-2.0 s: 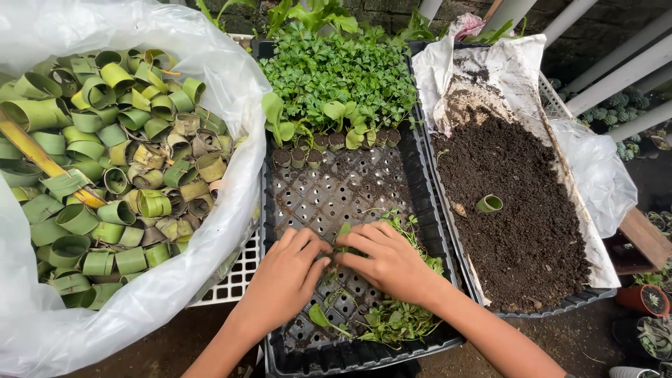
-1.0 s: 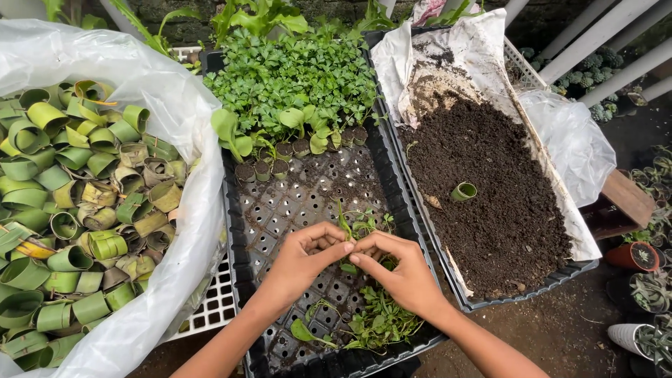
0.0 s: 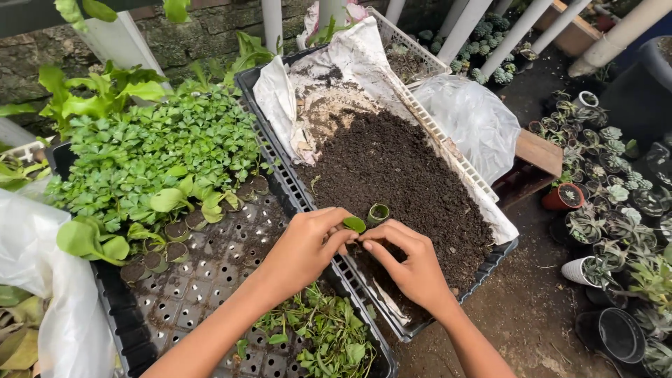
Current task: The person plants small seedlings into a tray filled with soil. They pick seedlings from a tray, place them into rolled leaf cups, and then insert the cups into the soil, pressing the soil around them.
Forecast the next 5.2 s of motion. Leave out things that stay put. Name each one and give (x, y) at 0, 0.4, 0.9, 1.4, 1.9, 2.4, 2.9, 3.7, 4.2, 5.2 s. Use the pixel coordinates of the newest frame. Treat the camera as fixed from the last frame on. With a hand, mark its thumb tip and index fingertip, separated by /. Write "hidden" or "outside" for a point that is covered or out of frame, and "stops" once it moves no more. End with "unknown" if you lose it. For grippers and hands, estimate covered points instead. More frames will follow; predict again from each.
small green seedling: (354, 225) (380, 198) (379, 199) (382, 198) (379, 198) (379, 200) (379, 202) (379, 208) stops
left hand: (353, 233)/(356, 235) (375, 198)/(385, 197) (377, 206)/(382, 201) (379, 203)/(386, 198) (379, 202)/(382, 199) (378, 203)/(380, 201) (376, 203)/(380, 202) (377, 211)/(382, 208) stops
right hand: (366, 244)/(361, 244) (404, 214)/(405, 196) (393, 232)/(389, 210) (404, 235)/(395, 214) (392, 211)/(386, 199) (396, 210)/(388, 200) (392, 222)/(388, 207) (383, 227)/(386, 205) (384, 231)/(389, 202) (387, 222)/(385, 211)

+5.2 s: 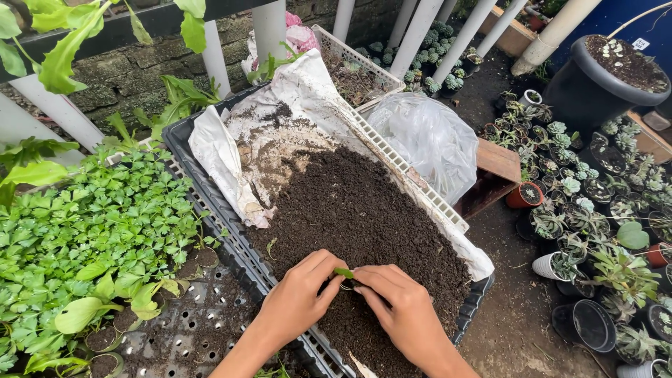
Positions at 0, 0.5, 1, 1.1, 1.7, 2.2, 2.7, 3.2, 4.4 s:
right hand: (355, 292)/(351, 279) (351, 290)/(349, 268) (353, 305)/(353, 280) (354, 306)/(350, 281) (357, 304)/(350, 279) (350, 307)/(350, 279) (359, 301)/(348, 284) (360, 296)/(351, 278) (364, 289)/(355, 268)

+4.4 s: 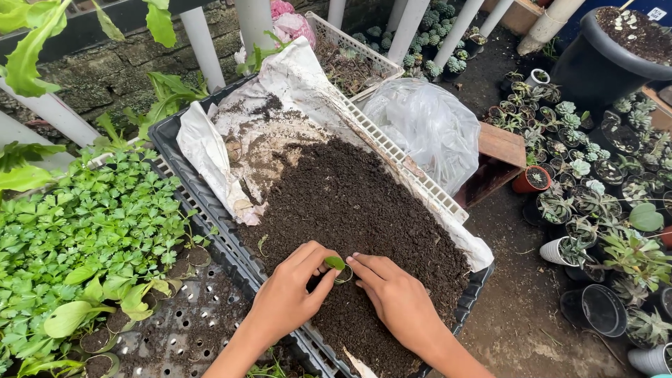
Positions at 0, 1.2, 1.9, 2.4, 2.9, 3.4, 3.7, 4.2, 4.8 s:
right hand: (358, 282)/(349, 261) (347, 276)/(337, 266) (357, 291)/(342, 269) (352, 291)/(342, 271) (359, 289)/(342, 278) (345, 296)/(341, 269) (352, 297)/(344, 272) (351, 297)/(339, 276) (356, 255)/(330, 238)

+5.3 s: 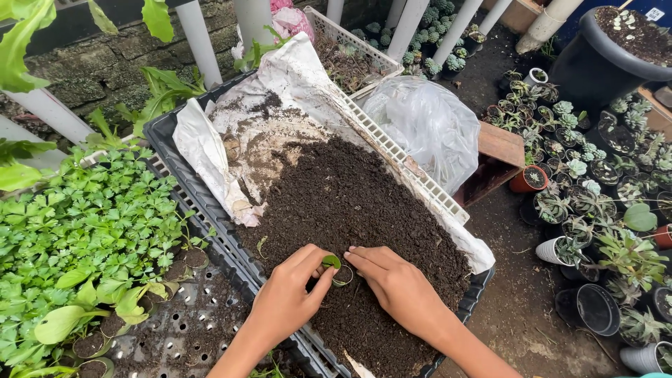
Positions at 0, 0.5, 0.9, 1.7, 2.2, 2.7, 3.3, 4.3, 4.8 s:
right hand: (360, 277)/(346, 255) (357, 268)/(349, 256) (346, 285)/(340, 259) (347, 304)/(336, 272) (350, 303)/(338, 277) (344, 309)/(342, 269) (346, 310)/(340, 274) (353, 295)/(342, 265) (353, 284)/(350, 272)

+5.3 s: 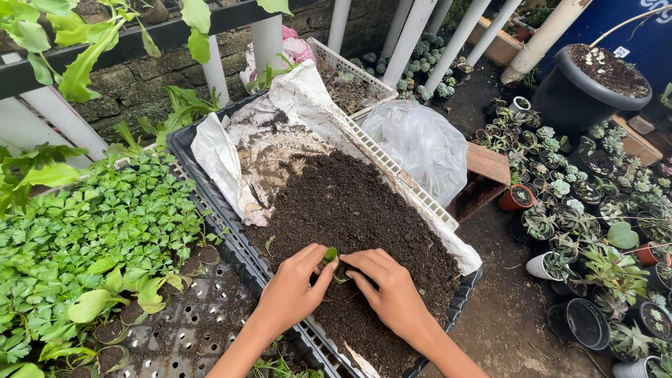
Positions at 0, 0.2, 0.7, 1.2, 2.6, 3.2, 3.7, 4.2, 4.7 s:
small green seedling: (330, 255) (330, 255) (330, 256) (330, 255) (333, 258) (332, 257) (331, 258) (327, 260) (204, 338)
rolled green leaf cup: (341, 273) (341, 273) (341, 273) (341, 273) (341, 273) (341, 273) (341, 273) (338, 278) (225, 351)
left hand: (335, 263)/(332, 267) (335, 264)/(331, 266) (334, 264)/(332, 266) (334, 264)/(333, 263) (337, 265)/(336, 258) (335, 266)/(334, 266) (335, 267)/(337, 257) (312, 295)/(314, 267) (215, 360)/(220, 342)
right hand: (348, 275)/(341, 260) (351, 279)/(341, 256) (351, 295)/(339, 269) (348, 293)/(342, 264) (339, 300)/(341, 266) (345, 304)/(348, 264) (345, 287)/(342, 257) (336, 291)/(340, 273) (216, 376)/(219, 349)

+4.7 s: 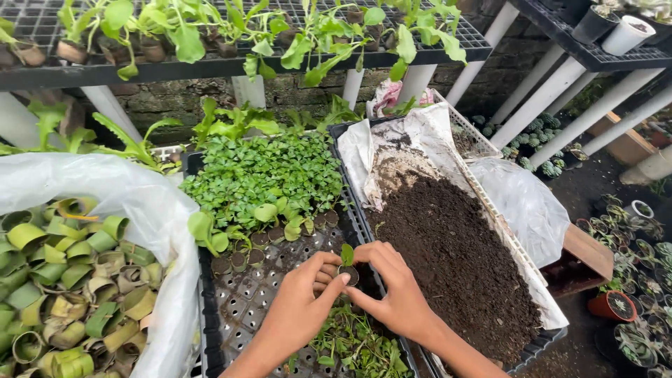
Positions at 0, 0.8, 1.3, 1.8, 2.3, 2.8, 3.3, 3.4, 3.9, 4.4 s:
small green seedling: (346, 255) (276, 234) (267, 233) (267, 233) (267, 233) (267, 233) (267, 233) (267, 233) hidden hidden
rolled green leaf cup: (348, 276) (280, 251) (271, 249) (269, 248) (269, 248) (269, 248) (269, 248) (269, 248) hidden hidden
left hand: (346, 275)/(344, 269) (271, 279)/(269, 258) (273, 283)/(266, 256) (272, 284)/(264, 253) (271, 283)/(264, 252) (268, 282)/(264, 251) (265, 283)/(263, 253) (262, 287)/(260, 254) (92, 352)/(87, 327) outside
right hand: (346, 285)/(353, 267) (276, 260)/(283, 244) (276, 260)/(275, 239) (272, 259)/(275, 239) (272, 258)/(277, 243) (275, 258)/(281, 246) (272, 260)/(281, 239) (275, 262)/(283, 246) (169, 319)/(177, 312) outside/(18, 370)

